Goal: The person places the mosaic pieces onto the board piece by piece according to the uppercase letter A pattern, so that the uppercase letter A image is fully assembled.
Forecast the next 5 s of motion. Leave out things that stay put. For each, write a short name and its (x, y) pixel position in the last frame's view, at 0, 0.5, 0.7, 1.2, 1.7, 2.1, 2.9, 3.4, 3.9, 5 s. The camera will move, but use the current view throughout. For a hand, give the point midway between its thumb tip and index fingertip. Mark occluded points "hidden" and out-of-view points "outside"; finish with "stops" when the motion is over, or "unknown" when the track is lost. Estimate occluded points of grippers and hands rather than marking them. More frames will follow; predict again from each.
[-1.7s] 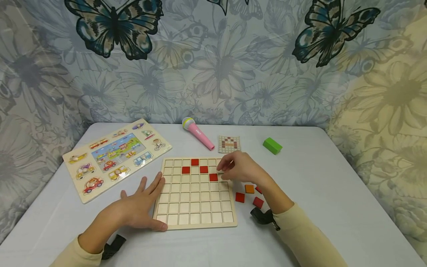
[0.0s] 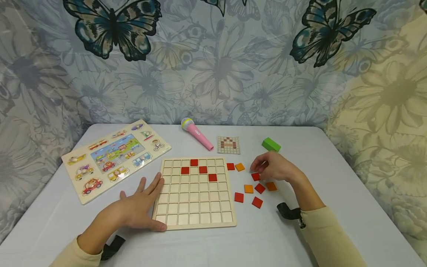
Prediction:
red square mosaic tile: (256, 177) (256, 176) (256, 177) (256, 176) (256, 176) (256, 176) (255, 174) (251, 174) (238, 173) (197, 173)
right hand: (262, 175) (262, 178) (262, 179) (262, 178) (261, 178) (261, 178) (259, 177) (257, 176) (244, 175) (203, 175)

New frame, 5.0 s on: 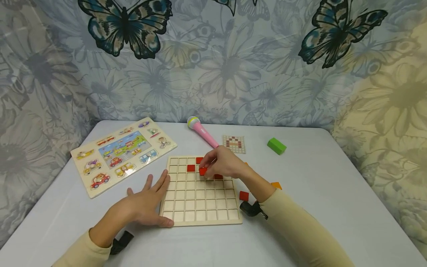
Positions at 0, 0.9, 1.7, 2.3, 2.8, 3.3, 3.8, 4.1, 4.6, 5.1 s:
red square mosaic tile: (203, 171) (181, 173) stops
right hand: (209, 173) (188, 176) (188, 177) (188, 178) (187, 178) (192, 171) (214, 160) (229, 156) (242, 159) (243, 164)

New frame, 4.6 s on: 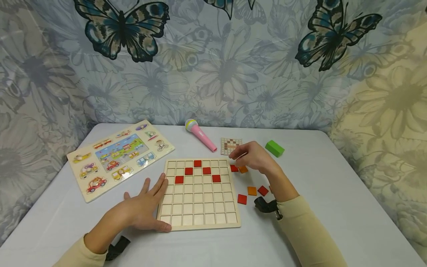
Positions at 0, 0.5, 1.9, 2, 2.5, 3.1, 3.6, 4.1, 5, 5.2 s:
red square mosaic tile: (234, 168) (234, 168) (235, 166) (236, 165) (234, 164) (231, 167) (227, 175) (221, 182) (218, 186) (218, 186)
right hand: (239, 161) (241, 166) (243, 168) (243, 167) (241, 166) (237, 168) (234, 176) (228, 184) (225, 188) (225, 188)

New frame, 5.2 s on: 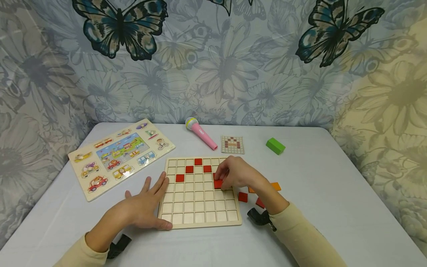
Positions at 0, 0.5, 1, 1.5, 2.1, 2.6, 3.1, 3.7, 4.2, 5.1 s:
red square mosaic tile: (243, 197) (243, 197) (243, 197) (243, 197) (243, 197) (243, 197) (243, 196) (243, 196) (241, 195) (227, 192)
right hand: (225, 186) (225, 187) (224, 186) (227, 182) (244, 188) (247, 195) (251, 198) (252, 198) (249, 197) (234, 194)

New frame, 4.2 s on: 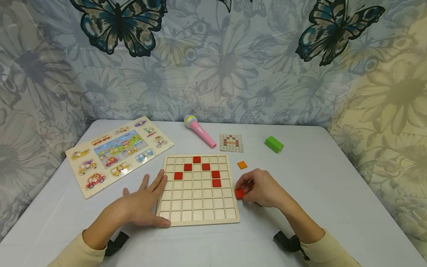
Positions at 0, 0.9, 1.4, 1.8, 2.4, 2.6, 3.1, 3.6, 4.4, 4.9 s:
red square mosaic tile: (240, 194) (226, 191) (210, 186) (199, 181) (183, 183) (180, 184) stops
right hand: (248, 196) (232, 192) (218, 189) (206, 183) (190, 185) (187, 186) (184, 186) (184, 186) (185, 186) (205, 181)

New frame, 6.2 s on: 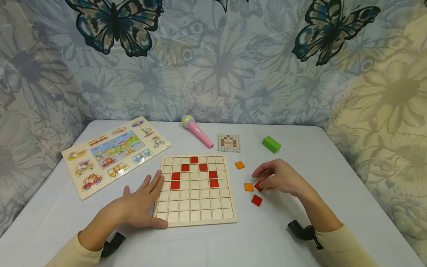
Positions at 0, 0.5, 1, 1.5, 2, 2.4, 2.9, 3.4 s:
red square mosaic tile: (259, 187) (259, 187) (258, 187) (257, 186) (240, 188) (224, 189) (216, 190) (215, 191)
right hand: (262, 183) (266, 188) (264, 187) (263, 188) (247, 189) (230, 190) (224, 191) (223, 192)

